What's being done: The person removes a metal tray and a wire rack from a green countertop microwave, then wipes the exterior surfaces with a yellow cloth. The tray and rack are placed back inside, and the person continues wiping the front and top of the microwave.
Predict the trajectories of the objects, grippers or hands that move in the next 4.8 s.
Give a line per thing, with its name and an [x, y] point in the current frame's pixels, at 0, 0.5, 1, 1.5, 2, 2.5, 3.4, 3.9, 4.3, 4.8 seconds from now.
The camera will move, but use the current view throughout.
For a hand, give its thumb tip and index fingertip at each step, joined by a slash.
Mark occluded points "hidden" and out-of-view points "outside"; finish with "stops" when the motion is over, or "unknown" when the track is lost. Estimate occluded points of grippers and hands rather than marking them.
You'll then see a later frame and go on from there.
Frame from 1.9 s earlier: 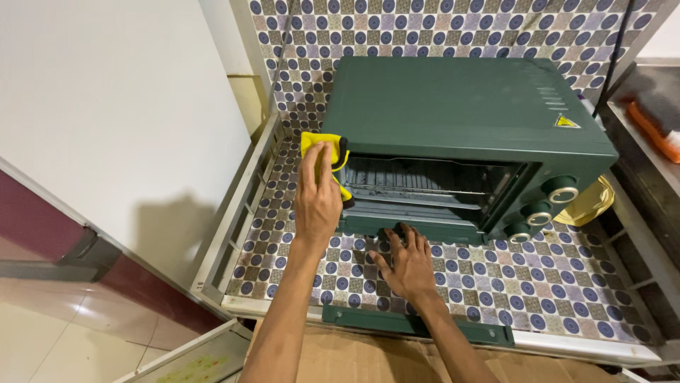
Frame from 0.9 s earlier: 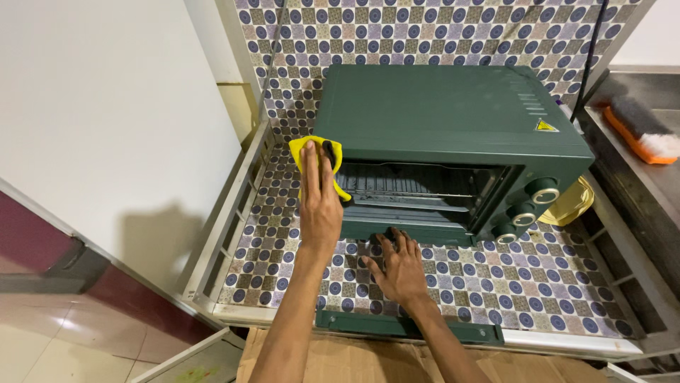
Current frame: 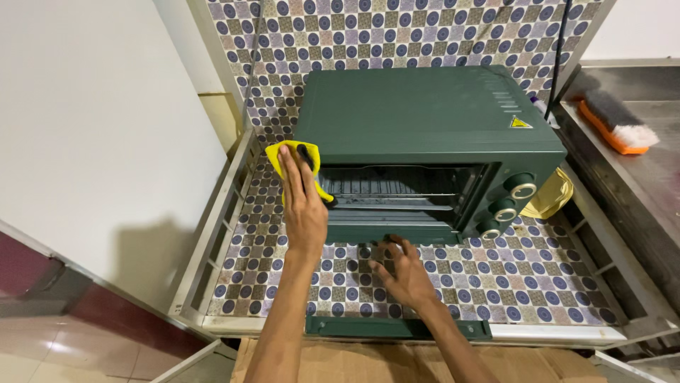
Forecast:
yellow cloth with black trim: [295, 163] [369, 162] [297, 165] [301, 197] [301, 160] [332, 158] [359, 157] [365, 157] [380, 157] [417, 160]
left hand: [305, 185]/[297, 154] [371, 184]/[378, 156] [305, 186]/[304, 153] [310, 215]/[305, 190] [308, 183]/[306, 150] [334, 182]/[342, 150] [360, 177]/[374, 148] [362, 178]/[380, 151] [382, 176]/[394, 148] [414, 182]/[431, 154]
right hand: [373, 266]/[385, 244] [389, 269]/[398, 247] [389, 271]/[401, 249] [387, 271]/[400, 248] [387, 271]/[399, 250] [389, 269]/[401, 251] [433, 266]/[447, 245] stops

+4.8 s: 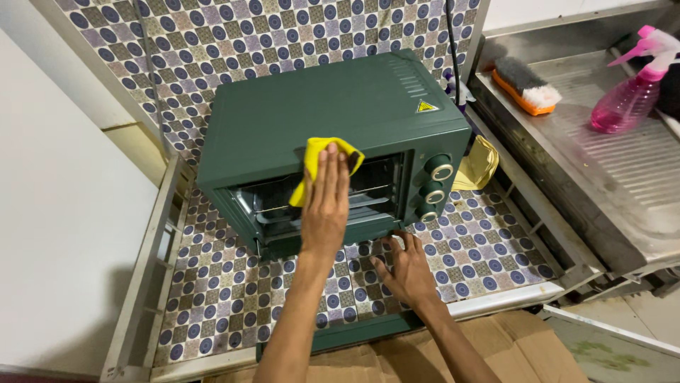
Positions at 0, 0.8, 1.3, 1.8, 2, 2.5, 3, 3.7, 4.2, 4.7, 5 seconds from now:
yellow cloth with black trim: [329, 163] [327, 161] [310, 167] [383, 151] [385, 152] [321, 166] [348, 160] [404, 145] [407, 165] [419, 148] [421, 146]
left hand: [332, 185]/[340, 155] [332, 184]/[337, 153] [319, 188]/[320, 157] [388, 176]/[398, 143] [389, 178]/[401, 146] [326, 188]/[333, 158] [353, 184]/[359, 151] [414, 174]/[421, 136] [413, 189]/[425, 156] [426, 178]/[440, 142] [429, 176]/[442, 140]
right hand: [375, 260]/[388, 238] [374, 260]/[388, 236] [375, 261]/[387, 238] [378, 259]/[387, 238] [378, 258]/[388, 238] [377, 259]/[388, 238] [389, 241]/[393, 226] [442, 190]/[444, 178] [460, 179]/[461, 171] [461, 177]/[458, 172] [468, 174]/[462, 168]

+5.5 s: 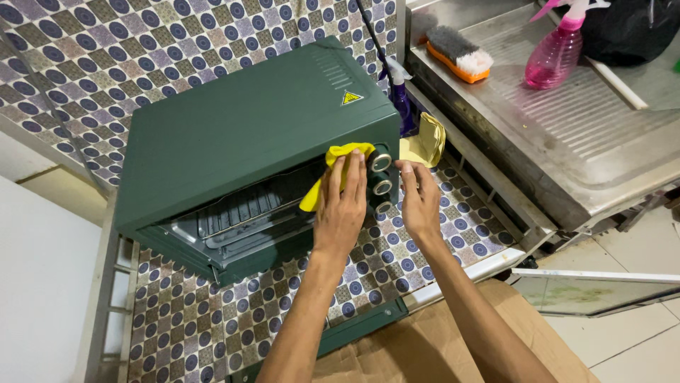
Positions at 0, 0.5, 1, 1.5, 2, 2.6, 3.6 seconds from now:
yellow cloth with black trim: [341, 167] [342, 182] [345, 184] [347, 206] [350, 208] [346, 210] [344, 218]
left hand: [353, 191]/[359, 158] [359, 207]/[361, 176] [362, 208]/[368, 178] [357, 230]/[365, 199] [362, 231]/[369, 201] [354, 235]/[365, 205] [363, 235]/[365, 217]
right hand: [407, 166]/[398, 163] [409, 165]/[404, 162] [417, 166]/[396, 168] [418, 168]/[396, 172] [421, 168]/[396, 173] [422, 169]/[397, 173] [417, 173]/[396, 178]

